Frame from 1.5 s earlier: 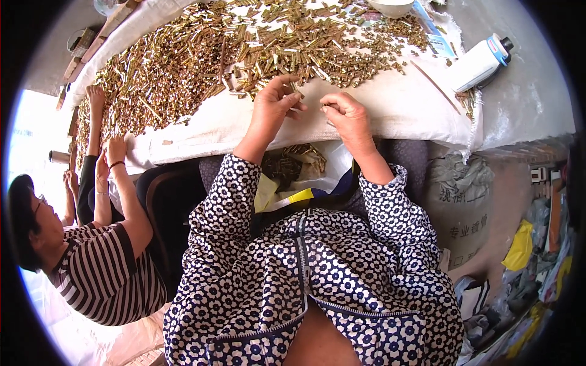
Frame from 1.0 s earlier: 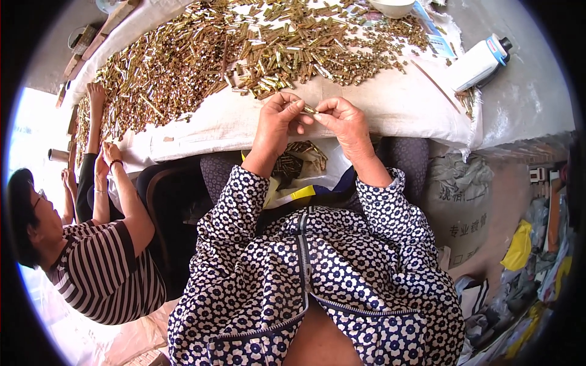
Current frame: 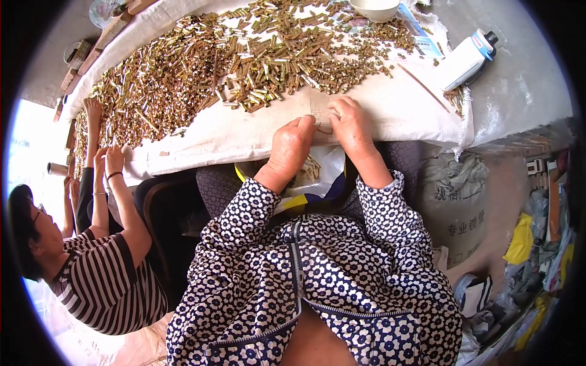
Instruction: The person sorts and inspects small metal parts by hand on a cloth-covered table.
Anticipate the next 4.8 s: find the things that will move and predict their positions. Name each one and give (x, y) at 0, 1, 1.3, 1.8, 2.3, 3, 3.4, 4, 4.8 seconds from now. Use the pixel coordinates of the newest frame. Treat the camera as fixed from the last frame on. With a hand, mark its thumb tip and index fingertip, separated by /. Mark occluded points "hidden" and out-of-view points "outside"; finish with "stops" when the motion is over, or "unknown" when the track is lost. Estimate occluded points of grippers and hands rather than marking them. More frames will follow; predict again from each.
small brass sleeve: hidden (289, 84) (289, 110) (299, 119) (307, 126) hidden hidden hidden hidden
small brass sleeve: hidden hidden hidden hidden hidden hidden hidden (290, 106) (298, 118)
left hand: (313, 128)/(311, 122) (291, 101)/(290, 92) (291, 109)/(288, 108) (290, 112)/(290, 113) (304, 121)/(302, 123) (299, 113)/(294, 110) (288, 88)/(288, 85) (289, 105)/(289, 100) (289, 112)/(291, 110)
right hand: (331, 116)/(330, 108) (333, 105)/(330, 101) (316, 119)/(314, 111) (307, 124)/(309, 117) (314, 130)/(316, 124) (330, 101)/(328, 95) (328, 99)/(326, 95) (314, 116)/(311, 112) (312, 122)/(308, 118)

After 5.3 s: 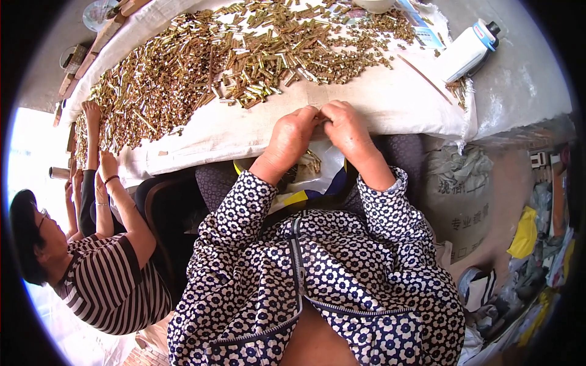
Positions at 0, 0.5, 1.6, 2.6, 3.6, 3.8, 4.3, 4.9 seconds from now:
left hand: (314, 122)/(314, 117) (317, 124)/(317, 119) (295, 113)/(294, 107) (300, 120)/(299, 116) (305, 118)/(306, 117) (277, 96)/(279, 92) (278, 107)/(279, 104) (280, 110)/(277, 107)
right hand: (327, 120)/(323, 114) (348, 88)/(345, 80) (334, 106)/(332, 101) (315, 116)/(314, 111) (342, 88)/(341, 80) (349, 87)/(347, 81) (332, 95)/(329, 92) (425, 62)/(445, 44)

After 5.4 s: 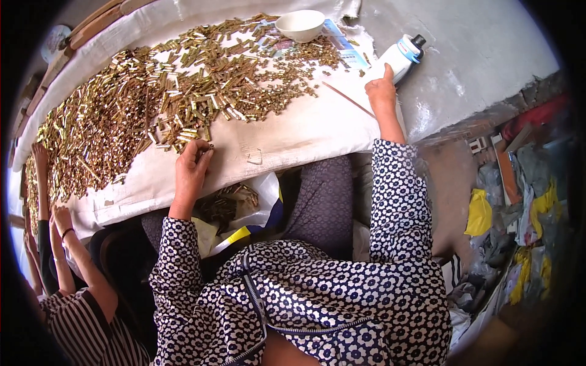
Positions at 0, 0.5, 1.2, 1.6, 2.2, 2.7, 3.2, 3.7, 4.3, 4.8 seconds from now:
small brass sleeve: (207, 148) (216, 148) (227, 158) (227, 157) (228, 162) (230, 165) hidden hidden hidden hidden
small brass sleeve: hidden hidden hidden hidden hidden hidden hidden (219, 132) (225, 153) (227, 154)
left hand: (211, 151)/(207, 149) (218, 151)/(216, 148) (226, 163)/(225, 159) (229, 162)/(227, 160) (227, 168)/(225, 164) (230, 170)/(229, 167) (215, 167)/(214, 157) (216, 139)/(218, 129) (216, 149)/(218, 147) (216, 152)/(219, 152)
right hand: (369, 81)/(383, 64) (281, 127)/(280, 124) (238, 155)/(237, 153) (240, 155)/(238, 154) (239, 161)/(237, 161) (242, 163)/(239, 163) (267, 126)/(266, 115) (260, 126)/(260, 123) (237, 154)/(234, 149) (237, 155)/(234, 151)

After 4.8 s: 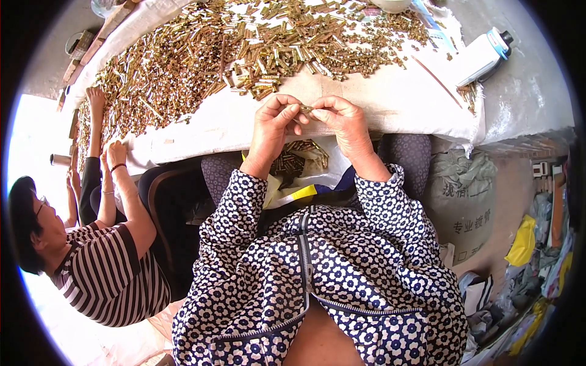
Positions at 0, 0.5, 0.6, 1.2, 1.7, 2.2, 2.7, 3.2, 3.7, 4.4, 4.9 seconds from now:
small brass sleeve: hidden hidden hidden hidden (310, 89) (306, 102) (307, 109) (307, 108) hidden hidden hidden
small brass sleeve: hidden hidden hidden hidden hidden hidden hidden hidden hidden (309, 76) (313, 105)
left hand: (294, 104)/(297, 105) (316, 117)/(320, 113) (318, 119)/(324, 115) (311, 67)/(316, 64) (303, 91)/(301, 89) (303, 106)/(303, 102) (304, 113)/(302, 109) (301, 107)/(300, 107) (319, 116)/(321, 114) (298, 79)/(297, 76) (306, 112)/(305, 107)
right hand: (317, 111)/(314, 107) (328, 121)/(328, 113) (338, 110)/(336, 103) (345, 83)/(342, 78) (342, 84)/(343, 79) (330, 97)/(328, 92) (319, 108)/(317, 103) (317, 113)/(316, 106) (337, 108)/(332, 101) (342, 84)/(339, 79) (324, 107)/(322, 102)

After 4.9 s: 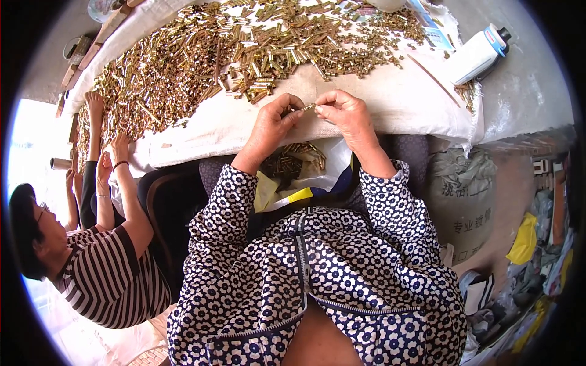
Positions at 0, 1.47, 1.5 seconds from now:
left hand: (301, 114)/(301, 109) (321, 118)/(324, 115) (321, 117)/(324, 114)
right hand: (318, 109)/(316, 103) (339, 114)/(338, 109) (343, 110)/(341, 105)

